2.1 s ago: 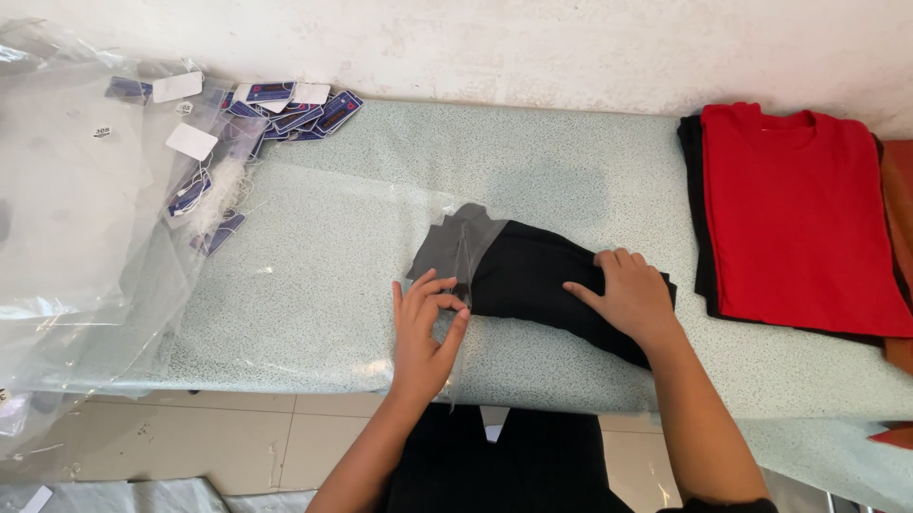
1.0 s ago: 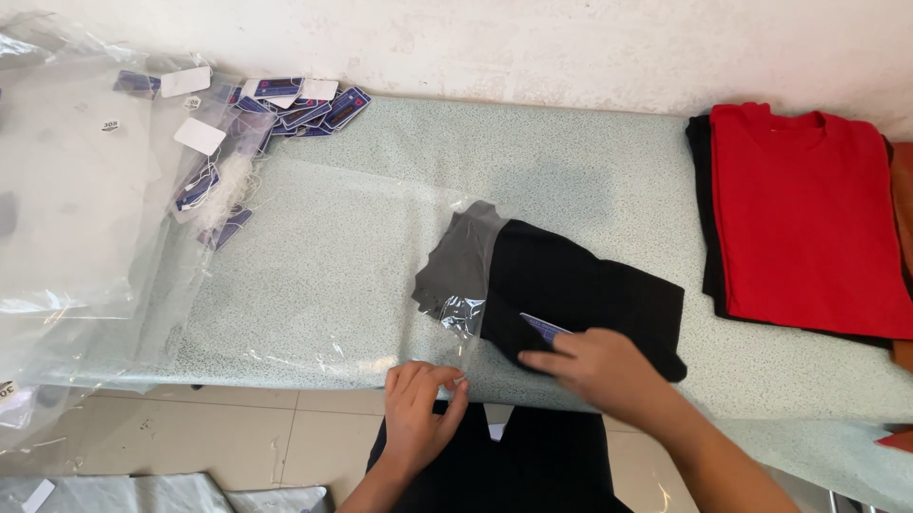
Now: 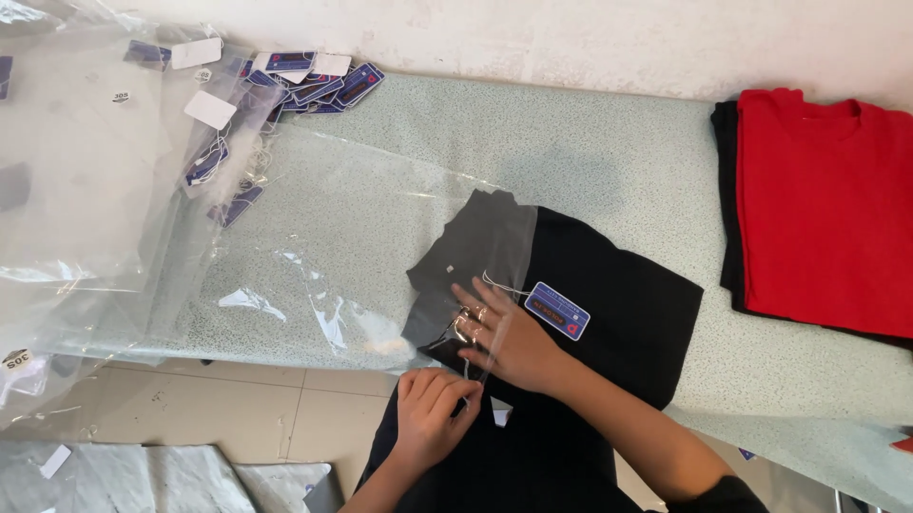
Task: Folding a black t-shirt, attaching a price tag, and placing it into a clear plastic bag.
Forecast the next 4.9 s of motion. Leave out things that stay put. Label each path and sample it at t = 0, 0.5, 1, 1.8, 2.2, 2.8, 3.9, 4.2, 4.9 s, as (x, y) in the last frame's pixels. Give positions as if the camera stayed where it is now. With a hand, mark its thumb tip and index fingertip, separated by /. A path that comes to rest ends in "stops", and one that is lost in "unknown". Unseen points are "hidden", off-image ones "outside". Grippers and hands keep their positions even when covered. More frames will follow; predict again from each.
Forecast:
black t-shirt with price tag: (549, 306) (546, 310) (532, 321) (526, 316) (524, 312) (511, 305) (478, 290) (452, 284) (457, 290)
clear plastic bag: (374, 259) (370, 260) (366, 264) (359, 262) (360, 258) (359, 259) (353, 254) (352, 256) (338, 261)
left hand: (478, 381)/(473, 389) (481, 385)/(478, 392) (484, 380)/(480, 383) (483, 389)/(481, 387) (482, 389)/(490, 362) (487, 389)/(494, 363) (477, 383)/(497, 358) (468, 381)/(496, 355) (435, 399)/(440, 381)
right hand: (459, 352)/(447, 315) (480, 349)/(448, 328) (476, 279)/(460, 255) (452, 223)/(445, 220) (468, 292)/(445, 257) (478, 276)/(458, 240) (441, 325)/(417, 268) (413, 316)/(388, 259) (396, 300)/(382, 242)

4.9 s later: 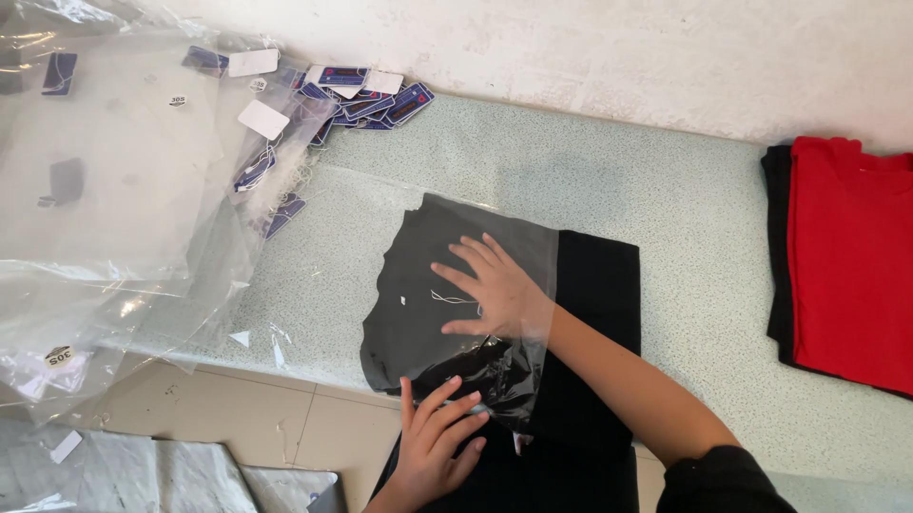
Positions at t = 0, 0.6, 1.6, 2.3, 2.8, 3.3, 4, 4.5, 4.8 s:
black t-shirt with price tag: (505, 321) (505, 321) (510, 324) (486, 318) (429, 308) (437, 313) (365, 286) (390, 287) (548, 278)
clear plastic bag: (399, 288) (396, 287) (403, 295) (398, 293) (388, 291) (392, 293) (371, 289) (405, 294) (558, 289)
left hand: (482, 434)/(488, 416) (470, 446)/(476, 436) (410, 435)/(395, 435) (498, 419)/(516, 386) (504, 414)/(513, 387) (507, 421)/(518, 396) (512, 424)/(520, 401) (535, 444)/(543, 421) (573, 466)/(592, 447)
right hand: (443, 326)/(432, 266) (423, 258)/(415, 222) (465, 400)/(437, 360) (467, 368)/(432, 317) (401, 354)/(366, 304) (418, 362)/(383, 314) (339, 337)/(305, 293) (402, 295)/(378, 234) (572, 270)/(586, 219)

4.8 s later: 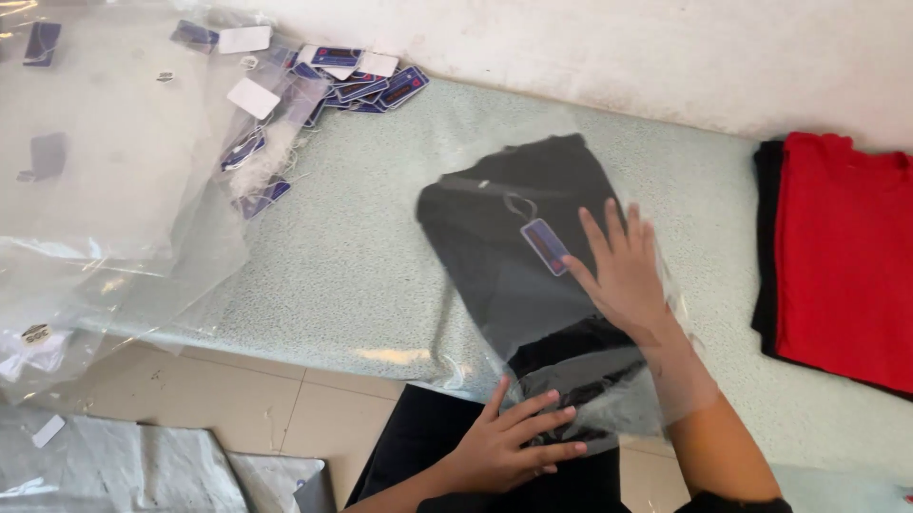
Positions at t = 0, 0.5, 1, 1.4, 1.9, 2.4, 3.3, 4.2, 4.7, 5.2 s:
black t-shirt with price tag: (539, 271) (610, 294) (611, 295) (642, 295) (652, 310) (638, 300) (640, 305) (626, 285) (632, 288) (630, 296)
clear plastic bag: (549, 282) (622, 302) (624, 303) (637, 306) (647, 317) (633, 308) (636, 310) (625, 298) (631, 300) (629, 309)
left hand: (560, 460)/(579, 441) (590, 466)/(618, 450) (592, 467)/(619, 449) (552, 465)/(550, 411) (508, 348)/(504, 307) (535, 358)/(538, 316) (534, 358)/(546, 324) (537, 358)/(542, 318) (533, 353)/(539, 326) (530, 351)/(531, 327)
right hand: (563, 263)/(580, 212) (636, 212)/(662, 193) (632, 200)/(651, 173) (598, 368)/(612, 316) (599, 433)/(576, 402) (567, 359)/(571, 315) (609, 378)/(629, 330) (597, 358)/(624, 307) (654, 395)/(692, 362) (691, 407)/(721, 379)

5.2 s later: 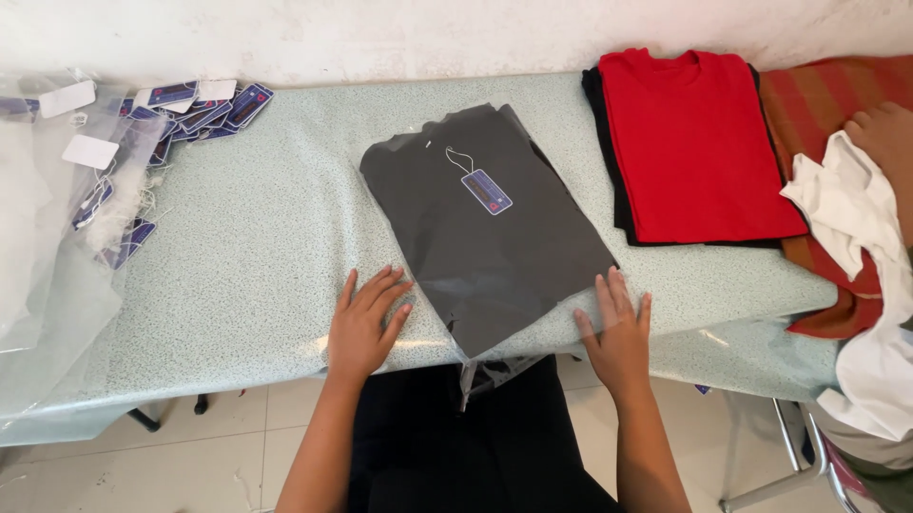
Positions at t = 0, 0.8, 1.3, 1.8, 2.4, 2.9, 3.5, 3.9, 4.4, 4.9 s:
black t-shirt with price tag: (488, 228) (483, 217) (463, 222) (459, 229) (464, 237) (567, 149) (486, 180) stops
clear plastic bag: (491, 239) (485, 228) (465, 234) (460, 237) (465, 246) (574, 166) (487, 187) stops
left hand: (416, 304)/(413, 283) (428, 337)/(425, 329) (389, 338)/(378, 322) (355, 370)/(360, 361) (296, 323)/(302, 319) (298, 320)/(306, 318) (447, 358)/(449, 340) (513, 346)/(493, 298) (519, 332)/(489, 280) (503, 347)/(466, 293)
right hand: (575, 310)/(594, 278) (569, 313)/(564, 291) (533, 336)/(529, 313) (627, 299)/(620, 286) (537, 251)/(531, 236) (564, 144)/(551, 109) (533, 300)/(527, 288) (547, 303)/(554, 274) (542, 290)/(556, 256) (550, 291)/(576, 263)

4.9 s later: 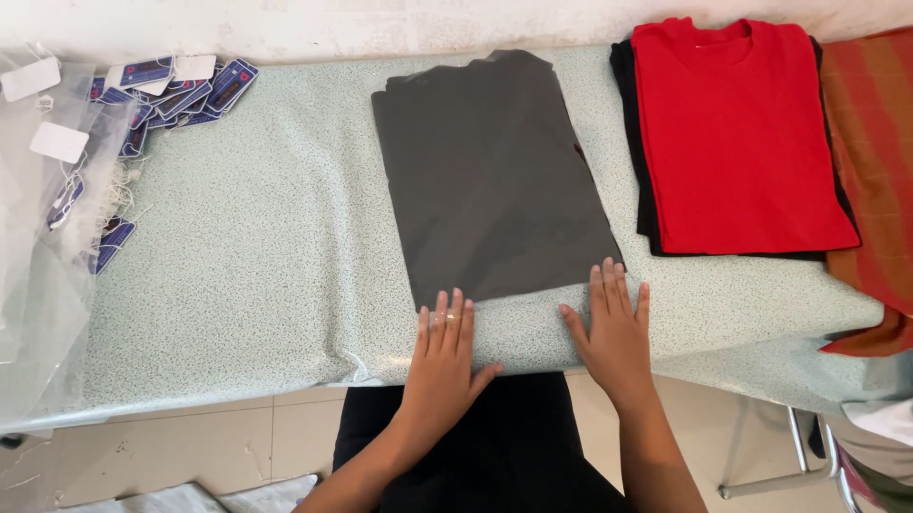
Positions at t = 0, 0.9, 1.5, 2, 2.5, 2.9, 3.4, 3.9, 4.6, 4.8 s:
black t-shirt with price tag: (494, 181) (482, 194) (470, 199) stops
clear plastic bag: (495, 188) (482, 200) (469, 200) (466, 200) (465, 200) (463, 201) (464, 198) (466, 204) (473, 197) (473, 197)
left hand: (507, 367)/(470, 306) (411, 336)/(417, 331) (367, 321)/(362, 331) (373, 321)/(362, 330) (371, 318)/(364, 327) (455, 342)/(450, 318) (423, 333)/(393, 313) (396, 322)/(374, 310) (399, 322)/(377, 312) (461, 327)/(441, 300)
right hand: (561, 306)/(591, 273) (588, 317)/(582, 309) (584, 312)/(587, 311) (579, 312)/(595, 279) (494, 333)/(485, 318) (482, 319)/(478, 309) (584, 291)/(580, 299) (460, 314)/(447, 309) (631, 290)/(623, 296) (627, 287)/(619, 295)

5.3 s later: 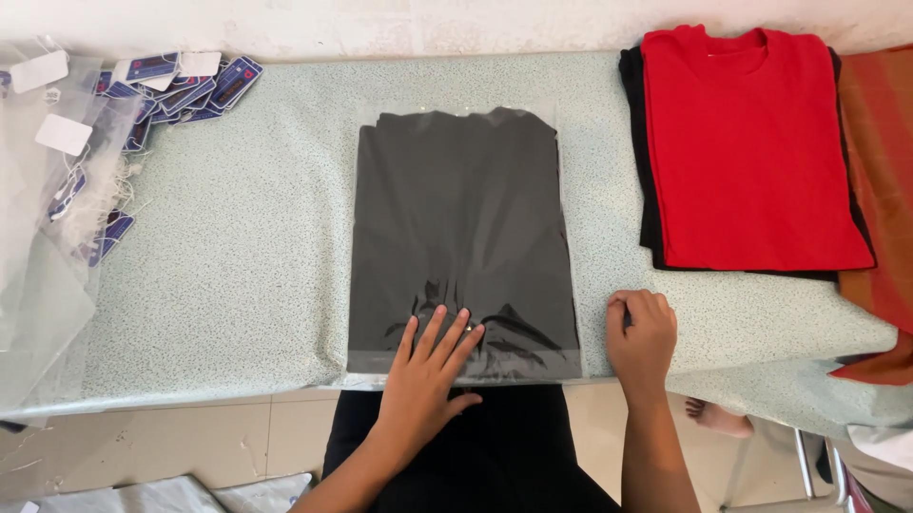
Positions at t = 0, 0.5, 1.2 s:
black t-shirt with price tag: (462, 248) (425, 180) (389, 252)
clear plastic bag: (462, 247) (422, 183) (383, 259)
left hand: (471, 390)/(481, 325) (321, 200)/(345, 186) (342, 344)/(375, 333)

